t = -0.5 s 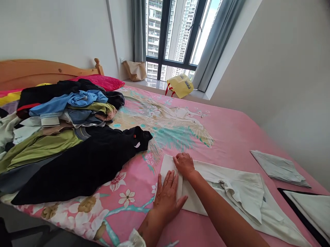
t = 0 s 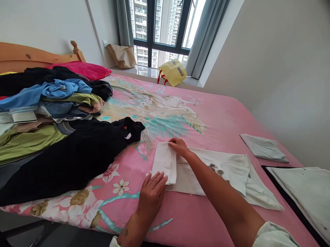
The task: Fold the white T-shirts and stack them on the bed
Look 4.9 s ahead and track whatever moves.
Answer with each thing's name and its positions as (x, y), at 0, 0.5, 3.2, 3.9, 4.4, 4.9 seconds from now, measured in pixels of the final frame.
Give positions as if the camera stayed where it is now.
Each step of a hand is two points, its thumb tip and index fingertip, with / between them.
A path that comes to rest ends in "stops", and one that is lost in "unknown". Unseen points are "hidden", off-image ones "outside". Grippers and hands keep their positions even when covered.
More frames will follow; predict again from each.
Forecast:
white T-shirt with black calligraphy: (211, 173) (213, 174) (248, 168) (246, 168) (244, 170) (291, 215)
left hand: (163, 186)/(169, 179) (150, 183)/(149, 171) (263, 170)/(255, 160) (278, 194)/(266, 176) (268, 190)/(270, 180) outside/(291, 161)
right hand: (170, 145)/(169, 145) (158, 157)/(158, 148) (290, 177)/(270, 162) (308, 217)/(291, 209) (297, 205)/(291, 195) outside

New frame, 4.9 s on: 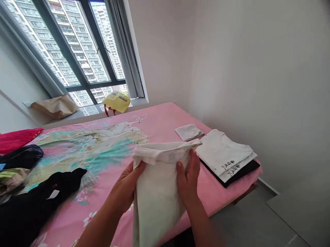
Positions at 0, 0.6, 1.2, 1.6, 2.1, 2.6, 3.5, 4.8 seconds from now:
white T-shirt with black calligraphy: (160, 192) (144, 210) (146, 217) (147, 216) (148, 215) (149, 214) (148, 213) (146, 216)
left hand: (146, 161)/(148, 157) (118, 242)/(118, 231) (113, 215)/(116, 224) (122, 192)/(121, 193) (122, 185)/(122, 188) (124, 182)/(123, 186) (123, 179)/(121, 185) (118, 200)/(116, 211)
right hand: (178, 162)/(188, 152) (166, 207)/(174, 213) (162, 192)/(165, 193) (162, 181)/(163, 184) (160, 176)/(162, 179) (160, 173)/(162, 175) (156, 167)/(160, 168) (163, 186)/(169, 191)

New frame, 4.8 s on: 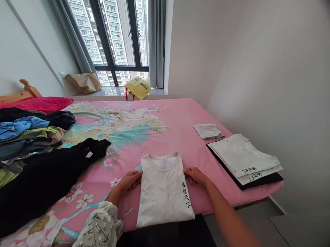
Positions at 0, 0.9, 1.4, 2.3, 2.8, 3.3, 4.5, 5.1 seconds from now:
left hand: (144, 171)/(140, 179) (145, 174)/(140, 179) (144, 179)/(139, 186) (144, 188)/(137, 197) (145, 200)/(139, 207) (146, 209)/(142, 214) (146, 229)/(139, 229) unknown
right hand: (183, 170)/(186, 176) (183, 169)/(186, 174) (184, 174)/(188, 180) (184, 182)/(191, 191) (185, 190)/(193, 198) (186, 198)/(195, 205) (190, 218)/(192, 219) (190, 214)/(188, 207)

